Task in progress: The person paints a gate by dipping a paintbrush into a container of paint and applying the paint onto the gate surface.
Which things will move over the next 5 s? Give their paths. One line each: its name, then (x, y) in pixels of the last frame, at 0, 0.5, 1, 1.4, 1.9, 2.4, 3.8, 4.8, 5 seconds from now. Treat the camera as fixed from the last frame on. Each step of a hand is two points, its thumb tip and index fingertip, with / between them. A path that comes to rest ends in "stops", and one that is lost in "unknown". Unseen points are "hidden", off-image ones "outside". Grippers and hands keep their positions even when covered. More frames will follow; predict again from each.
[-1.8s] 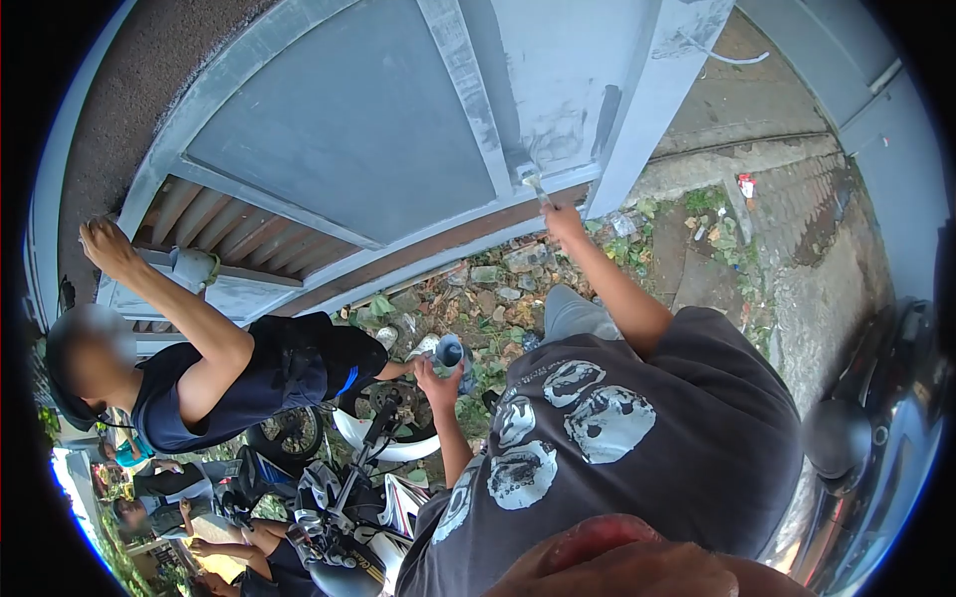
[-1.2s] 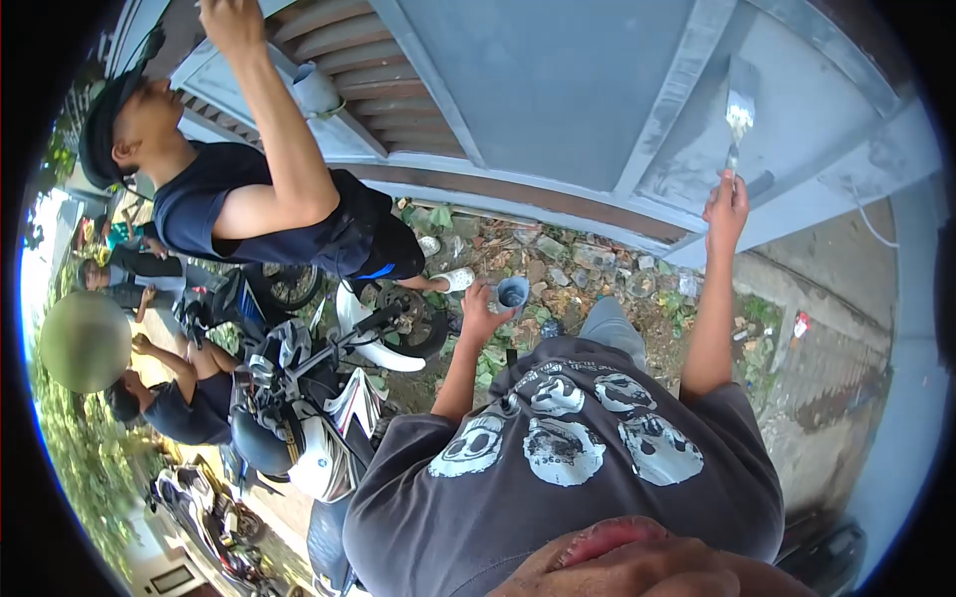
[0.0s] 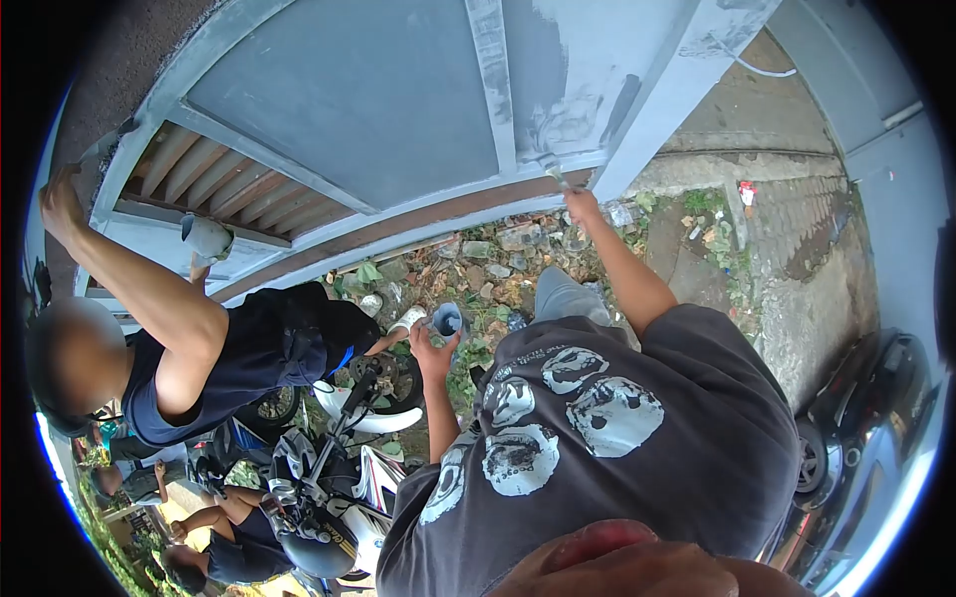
paintbrush with paint-stained handle: (557, 173) (602, 57) (562, 168) (589, 50) (591, 14) (572, 9) (555, 109) (581, 19) (561, 81)
right hand: (563, 182)/(561, 192) (610, 101)/(594, 119) (568, 180)/(564, 198) (609, 98)/(595, 116) (608, 62)/(589, 82) (589, 48)/(573, 69) (567, 137)/(559, 158) (597, 66)/(575, 76) (574, 118)/(562, 132)

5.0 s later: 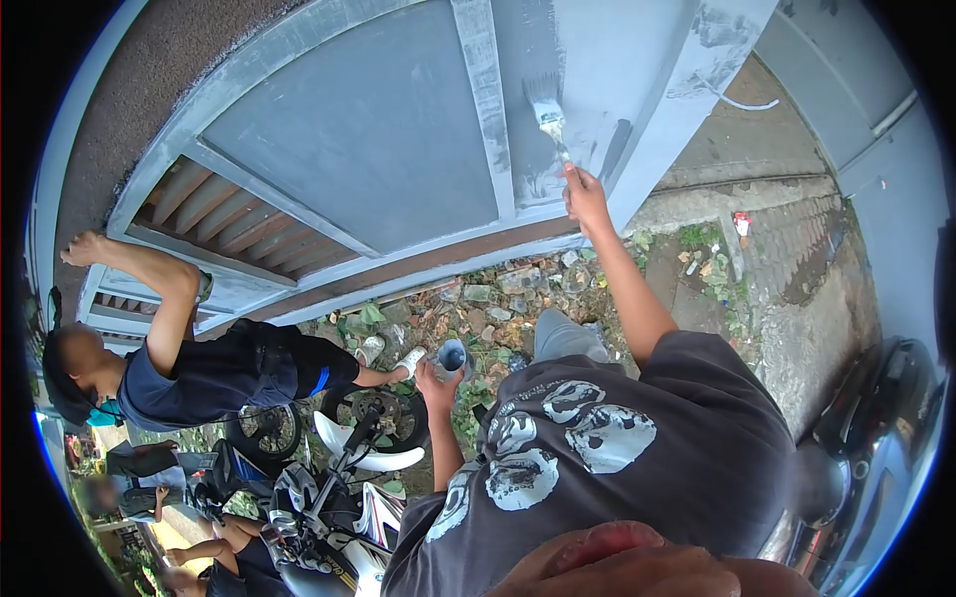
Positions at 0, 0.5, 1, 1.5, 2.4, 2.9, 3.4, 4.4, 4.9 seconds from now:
paintbrush with paint-stained handle: (554, 131) (559, 67) (556, 95) (574, 105) (579, 159) (582, 112) (590, 131) (646, 226) (655, 218)
small plastic cup of gray paint: (451, 357) (452, 358) (452, 359) (452, 351) (453, 353) (459, 349) (456, 350) (578, 248) (609, 238)
left hand: (463, 370)/(435, 359) (463, 370)/(435, 358) (463, 373)/(435, 360) (461, 365)/(434, 351) (463, 367)/(437, 353) (469, 362)/(445, 348) (466, 362)/(441, 348) (578, 273)/(562, 237) (608, 265)/(598, 226)
right hand: (567, 167)/(556, 180) (577, 111)/(557, 120) (574, 138)/(559, 148) (593, 148)/(576, 157) (589, 180)/(580, 191) (598, 158)/(587, 169) (603, 166)/(594, 177) (686, 228)/(691, 225) (683, 230)/(681, 227)

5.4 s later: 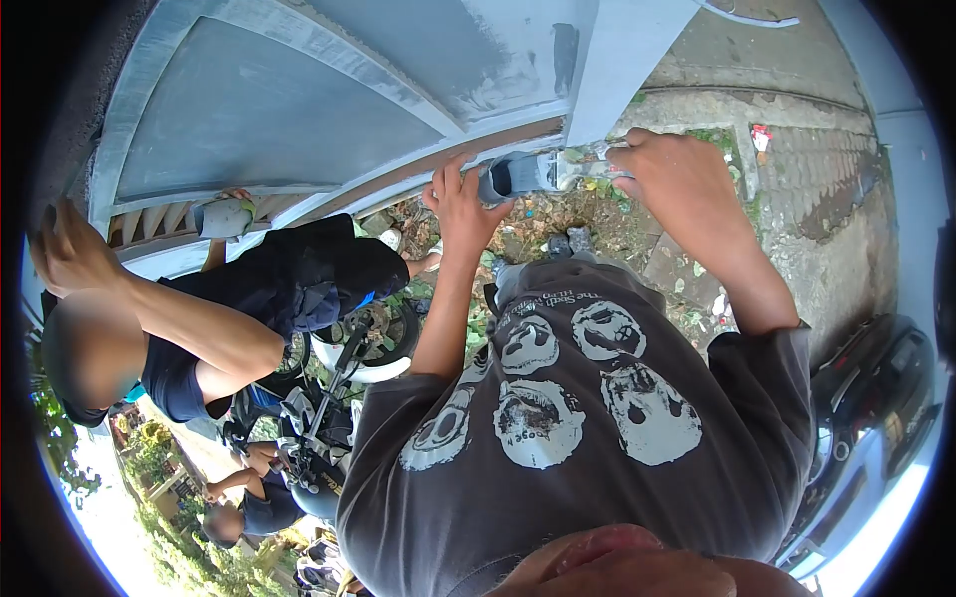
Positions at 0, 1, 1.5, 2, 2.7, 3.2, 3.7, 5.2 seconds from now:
paintbrush with paint-stained handle: (572, 170) (599, 167) (629, 162) (589, 78) outside outside outside outside
small plastic cup of gray paint: (508, 178) (517, 170) (516, 166) (492, 177) (461, 207) (439, 209) (444, 211) (458, 211)
left hand: (507, 205)/(482, 171) (517, 198)/(496, 162) (512, 195)/(489, 163) (499, 201)/(467, 180) (471, 229)/(437, 210) (447, 230)/(414, 210) (451, 235)/(417, 212) (465, 234)/(432, 218)
right hand: (639, 180)/(637, 172) (659, 162)/(683, 181) (690, 159)/(718, 193) (630, 138)/(634, 133) (623, 33)/outside (623, 24)/outside (625, 45)/(645, 16) (584, 31)/(600, 16)

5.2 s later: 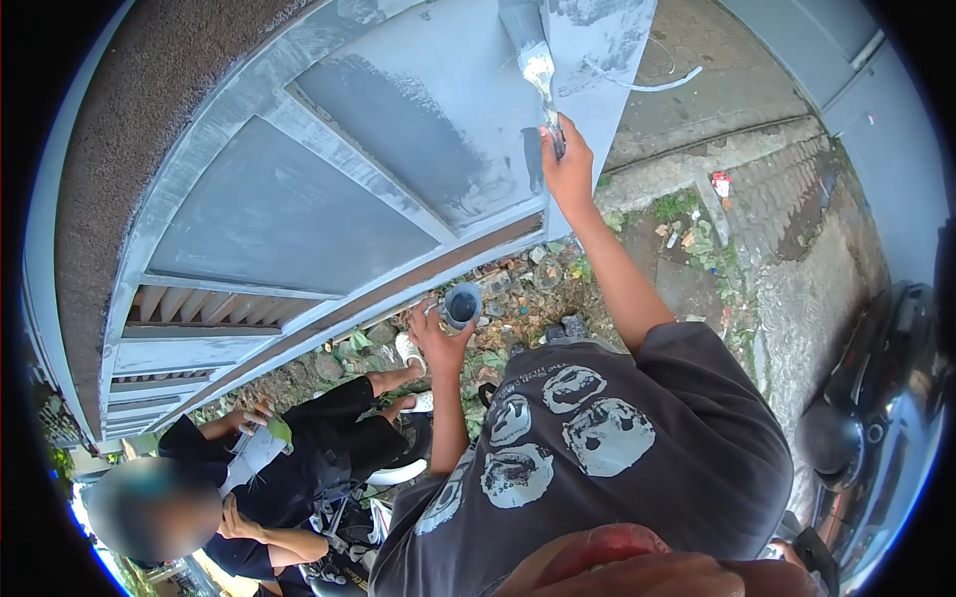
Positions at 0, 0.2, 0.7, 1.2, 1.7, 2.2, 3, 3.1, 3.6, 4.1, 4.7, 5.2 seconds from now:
paintbrush with paint-stained handle: (541, 76) (543, 146) (549, 211) (547, 181) (566, 89) (541, 201) (521, 122) (524, 165) (522, 110) (531, 228) (494, 119) (484, 156)
small plastic cup of gray paint: (463, 303) (464, 307) (459, 311) (461, 311) (464, 307) (450, 335) (459, 330) (458, 329) (453, 322) (458, 321) (463, 320) (461, 328)
left hand: (471, 322)/(441, 311) (471, 324)/(443, 313) (469, 330)/(438, 317) (471, 328)/(440, 315) (471, 328)/(442, 311) (456, 352)/(427, 338) (464, 348)/(437, 330) (463, 346)/(436, 328) (458, 339)/(432, 322) (462, 337)/(435, 320) (468, 338)/(442, 323) (466, 343)/(440, 330)
right hand: (544, 135)/(554, 119) (547, 187)/(554, 177) (555, 230)/(562, 232) (556, 205)/(563, 204) (573, 153)/(588, 133) (549, 225)/(557, 220) (536, 172)/(549, 159) (536, 205)/(546, 197) (536, 168)/(549, 152) (536, 241)/(543, 239) (510, 177)/(524, 156) (502, 197)/(513, 182)

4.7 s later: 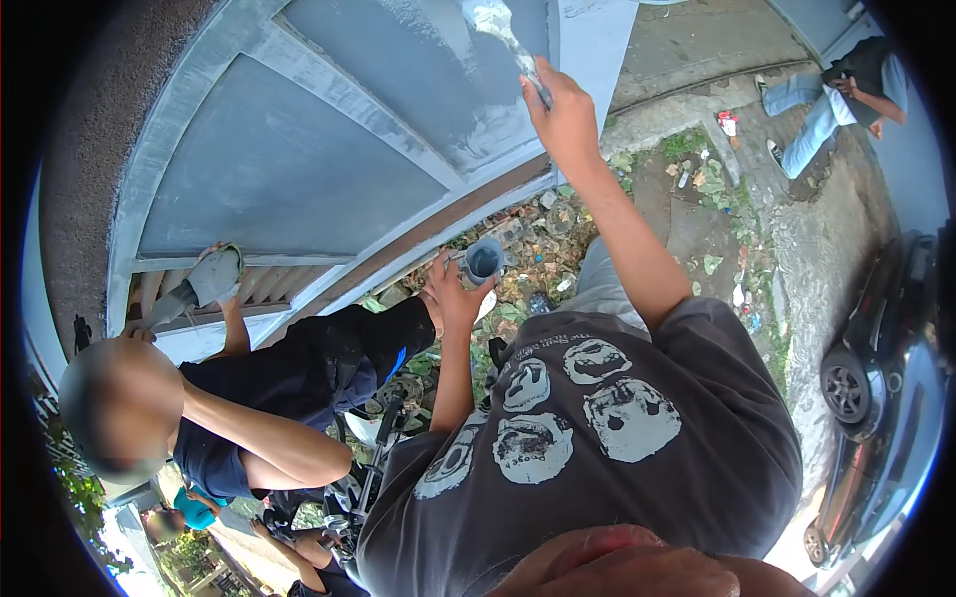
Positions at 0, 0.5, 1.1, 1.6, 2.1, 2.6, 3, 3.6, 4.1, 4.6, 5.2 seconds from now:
paintbrush with paint-stained handle: (502, 31) (493, 74) (521, 153) (563, 84) (681, 131) (717, 145) (716, 153) (643, 136) (442, 5) outside (462, 63)
small plastic cup of gray paint: (482, 260) (481, 268) (483, 269) (507, 251) (577, 246) (553, 232) (472, 230) (438, 231) (413, 243) (446, 243) (462, 259)
left hand: (490, 278)/(460, 265) (488, 285)/(459, 272) (490, 288)/(460, 268) (506, 272)/(484, 241) (565, 279)/(571, 230) (545, 262)/(544, 211) (481, 253)/(450, 203) (437, 265)/(395, 216) (423, 272)/(382, 240) (454, 270)/(419, 241) (468, 286)/(435, 253)
right hand: (525, 88)/(538, 69) (517, 114)/(526, 100) (535, 176)/(542, 173) (580, 128)/(588, 120) (688, 175)/(688, 171) (720, 188)/(717, 187) (717, 194)/(715, 195) (666, 184)/(674, 173) (510, 20)/outside (596, 19)/(609, 6) (494, 106)/(503, 97)

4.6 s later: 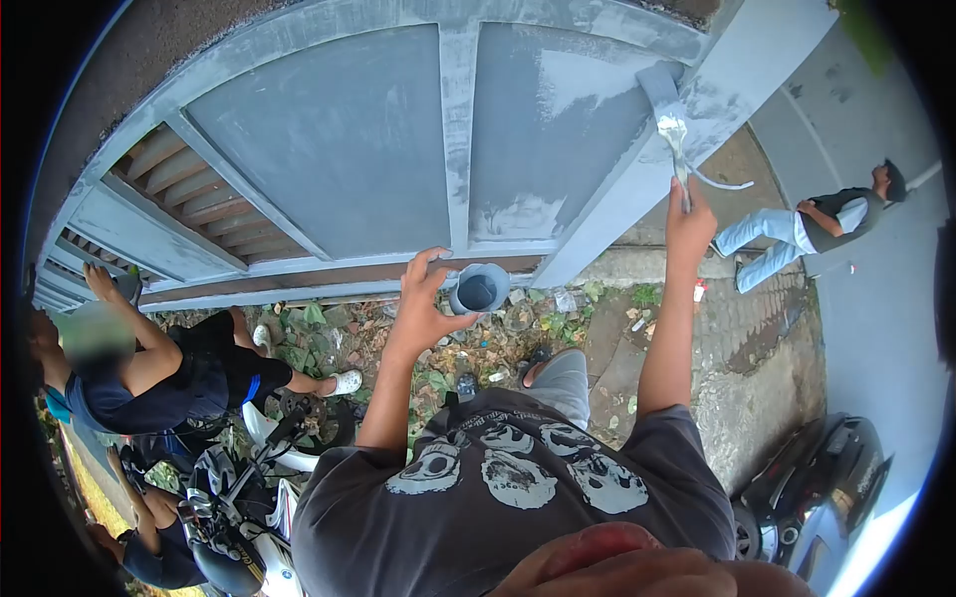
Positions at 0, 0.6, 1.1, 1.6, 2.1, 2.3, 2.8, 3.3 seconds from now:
paintbrush with paint-stained handle: (675, 137) (556, 156) (617, 111) (542, 235) (585, 126) (554, 176) (515, 314) (487, 327)
small plastic cup of gray paint: (480, 290) (480, 309) (481, 314) (470, 319) (478, 315) (469, 304) (439, 316) (460, 324)
left hand: (474, 316)/(458, 276) (473, 334)/(460, 293) (472, 339)/(458, 302) (467, 343)/(453, 305) (472, 336)/(455, 301) (468, 326)/(445, 292) (447, 335)/(424, 303) (458, 348)/(443, 312)
right hand: (673, 182)/(684, 176) (561, 203)/(569, 199) (621, 168)/(626, 163) (556, 244)/(563, 243) (592, 180)/(598, 169) (573, 213)/(580, 205) (561, 329)/(565, 315) (518, 339)/(512, 320)

